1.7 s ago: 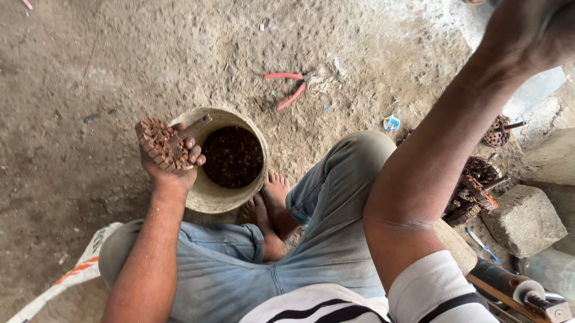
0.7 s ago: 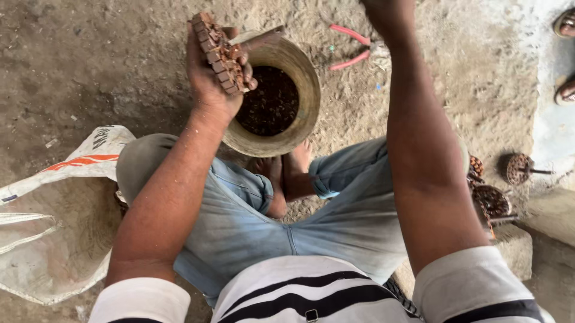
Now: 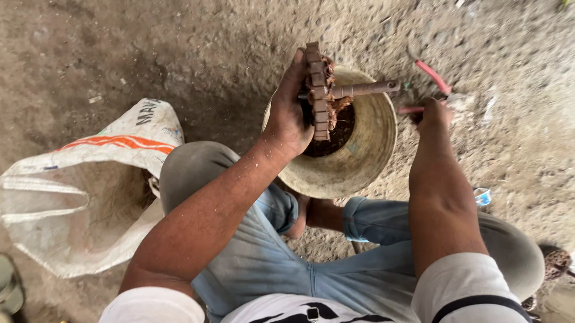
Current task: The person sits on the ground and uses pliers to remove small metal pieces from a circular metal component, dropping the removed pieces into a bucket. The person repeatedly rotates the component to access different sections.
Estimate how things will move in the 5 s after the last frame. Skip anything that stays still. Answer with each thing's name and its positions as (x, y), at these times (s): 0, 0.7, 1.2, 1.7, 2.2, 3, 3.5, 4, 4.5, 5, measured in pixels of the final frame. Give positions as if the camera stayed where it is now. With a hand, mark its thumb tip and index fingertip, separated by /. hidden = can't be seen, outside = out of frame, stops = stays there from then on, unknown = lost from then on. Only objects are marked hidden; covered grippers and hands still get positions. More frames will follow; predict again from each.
round metal motor stator with shaft: (321, 92) (339, 112) (340, 105) (326, 85) (314, 91) (331, 101) (338, 120) (347, 118) (342, 141) (337, 125)
red-handled pliers: (444, 95) outside (399, 165) (359, 167) (358, 168) (356, 165) (359, 171) (371, 186) (358, 198) (364, 148)
left hand: (296, 56)/(328, 64) (321, 90)/(344, 89) (323, 87)/(323, 78) (311, 72)/(302, 74) (288, 63)/(329, 66) (302, 76)/(322, 68) (333, 97)/(330, 78) (318, 100)/(337, 73) (352, 150)/(344, 115) (367, 122)/(340, 85)
right hand: (429, 97)/(426, 100) outside (380, 177)/(369, 180) (351, 192)/(337, 179) (344, 195)/(340, 181) (345, 195)/(340, 175) (349, 198)/(342, 179) (356, 216)/(362, 178) (340, 219)/(339, 206) (356, 153)/(364, 152)

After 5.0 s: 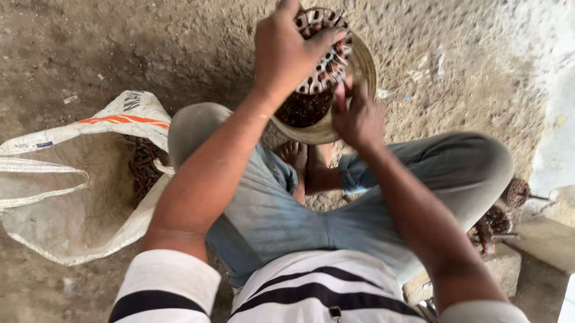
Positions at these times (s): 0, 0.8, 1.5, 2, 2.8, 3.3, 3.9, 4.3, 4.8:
round metal motor stator with shaft: (318, 54) (298, 23) (338, 63) (297, 31) (307, 37) (323, 33) (317, 41) (324, 35) (318, 36)
red-handled pliers: (344, 88) (338, 99) (351, 121) (336, 104) (336, 90) (338, 93) (334, 101) (332, 98) (341, 94)
left hand: (345, 41)/(315, 13) outside/(269, 15) (342, 32)/outside (296, 1)/(295, 12) (295, 12)/(287, 26) (320, 4)/(324, 3) (319, 18)/outside (326, 25)/(323, 11) (331, 29)/(327, 17)
right hand: (338, 96)/(345, 95) (349, 136)/(326, 109) (358, 112)/(319, 124) (326, 133)/(331, 114) (342, 127)/(318, 116) (325, 122)/(308, 134) (318, 142)/(305, 130) (310, 132)/(314, 129) (332, 112)/(347, 94)

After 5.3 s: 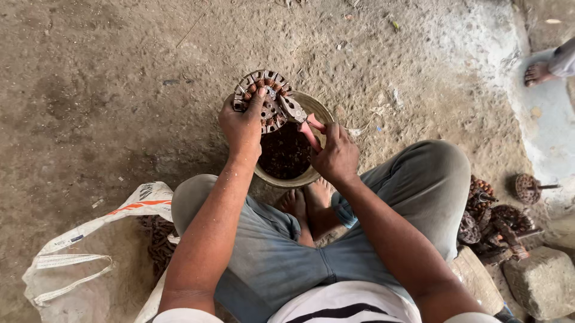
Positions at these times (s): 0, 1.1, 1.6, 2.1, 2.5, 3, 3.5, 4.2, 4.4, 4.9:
round metal motor stator with shaft: (265, 100) (263, 98) (273, 103) (262, 105) (268, 120) (258, 108) (255, 97) (267, 103) (263, 99) (300, 127)
red-handled pliers: (305, 122) (295, 132) (299, 141) (302, 120) (307, 132) (292, 140) (326, 143) (297, 148) (298, 154) (345, 116)
left hand: (261, 91)/(254, 93) (269, 107)/(255, 102) (278, 104)/(261, 101) (263, 88)/(256, 89) (264, 99)/(258, 102) (254, 99)/(250, 94) (247, 86)/(255, 80) (259, 89)/(257, 98) (253, 86)/(252, 94) (293, 106)/(285, 99)
right hand: (311, 136)/(325, 128) (320, 164)/(296, 152) (285, 172)/(294, 179) (305, 143)/(313, 144) (308, 148)/(316, 130) (287, 176)/(284, 165) (311, 169)/(301, 167) (309, 182)/(280, 171) (311, 191)/(282, 179) (331, 131)/(324, 139)

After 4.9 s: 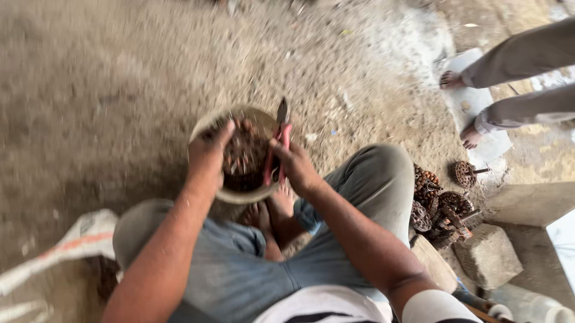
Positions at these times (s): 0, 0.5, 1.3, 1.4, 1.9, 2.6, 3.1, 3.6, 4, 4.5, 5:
round metal motor stator with shaft: (239, 148) (242, 157) (188, 141) (184, 139) (188, 146) (206, 150) (209, 151) (178, 140) (153, 136) (176, 144) (191, 149)
red-handled pliers: (282, 131) (271, 142) (253, 151) (242, 158) (269, 136) (254, 136) (248, 165) (242, 199) (258, 178) (268, 172) (252, 185)
left hand: (227, 129)/(220, 122) (236, 131)/(236, 137) (164, 115)/(197, 112) (156, 115)/(196, 109) (161, 115)/(210, 113) (196, 121)/(226, 133) (192, 120)/(225, 121) (143, 116)/(174, 108) (141, 122)/(177, 103) (154, 115)/(191, 109) (175, 124)/(210, 117)
right hand: (270, 148)/(266, 156) (255, 164)/(263, 157) (251, 181)/(254, 192) (245, 187)/(244, 189) (268, 164)/(263, 149) (261, 151)/(258, 135) (253, 208)/(245, 208) (252, 246)/(243, 241) (261, 219)/(251, 218) (266, 215)/(256, 215) (262, 218)/(250, 204)

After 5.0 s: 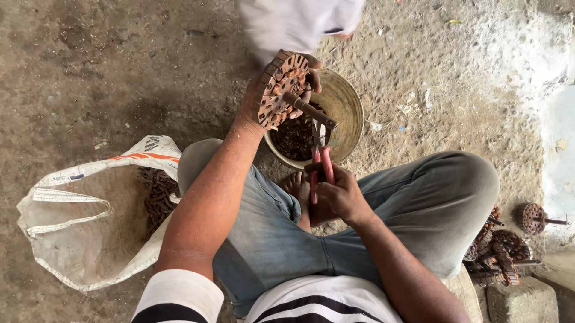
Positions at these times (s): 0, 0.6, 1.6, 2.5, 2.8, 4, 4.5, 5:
round metal motor stator with shaft: (283, 91) (297, 94) (301, 105) (304, 91) (290, 101) (294, 112) (292, 102) (305, 97)
red-handled pliers: (321, 150) (326, 144) (320, 159) (338, 136) (315, 137) (320, 152) (321, 160) (343, 135)
left hand: (279, 60)/(313, 65) (295, 61)/(309, 68) (292, 61)/(310, 78) (295, 65)/(296, 79) (279, 64)/(304, 74) (312, 79)/(305, 97) (293, 56)/(278, 74) (308, 71)/(283, 58)
right hand: (319, 185)/(311, 167) (323, 179)/(314, 154) (311, 193)/(311, 165) (333, 163)/(346, 150) (318, 169)/(327, 155) (324, 173)/(328, 146) (320, 182)/(320, 167) (346, 141)/(355, 144)

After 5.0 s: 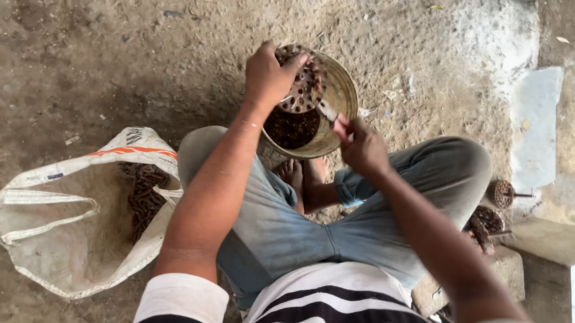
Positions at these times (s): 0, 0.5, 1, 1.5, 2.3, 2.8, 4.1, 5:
round metal motor stator with shaft: (298, 83) (282, 74) (260, 75) (251, 76) (278, 84) (286, 81) (320, 90) (280, 70)
red-handled pliers: (337, 121) (336, 101) (312, 122) (303, 135) (308, 125) (319, 123) (339, 128) (322, 115)
left hand: (302, 55)/(275, 42) (270, 31)/(251, 63) (221, 15)/(242, 42) (209, 12)/(240, 46) (267, 25)/(266, 50) (265, 27)/(290, 49) (339, 73)/(307, 57) (288, 42)/(281, 59)
right hand: (340, 127)/(349, 129) (352, 112)/(366, 106) (320, 145)/(318, 137) (322, 167)/(301, 161) (315, 156)/(312, 145) (319, 153)/(325, 129) (328, 147)/(331, 146) (336, 133)/(324, 126)

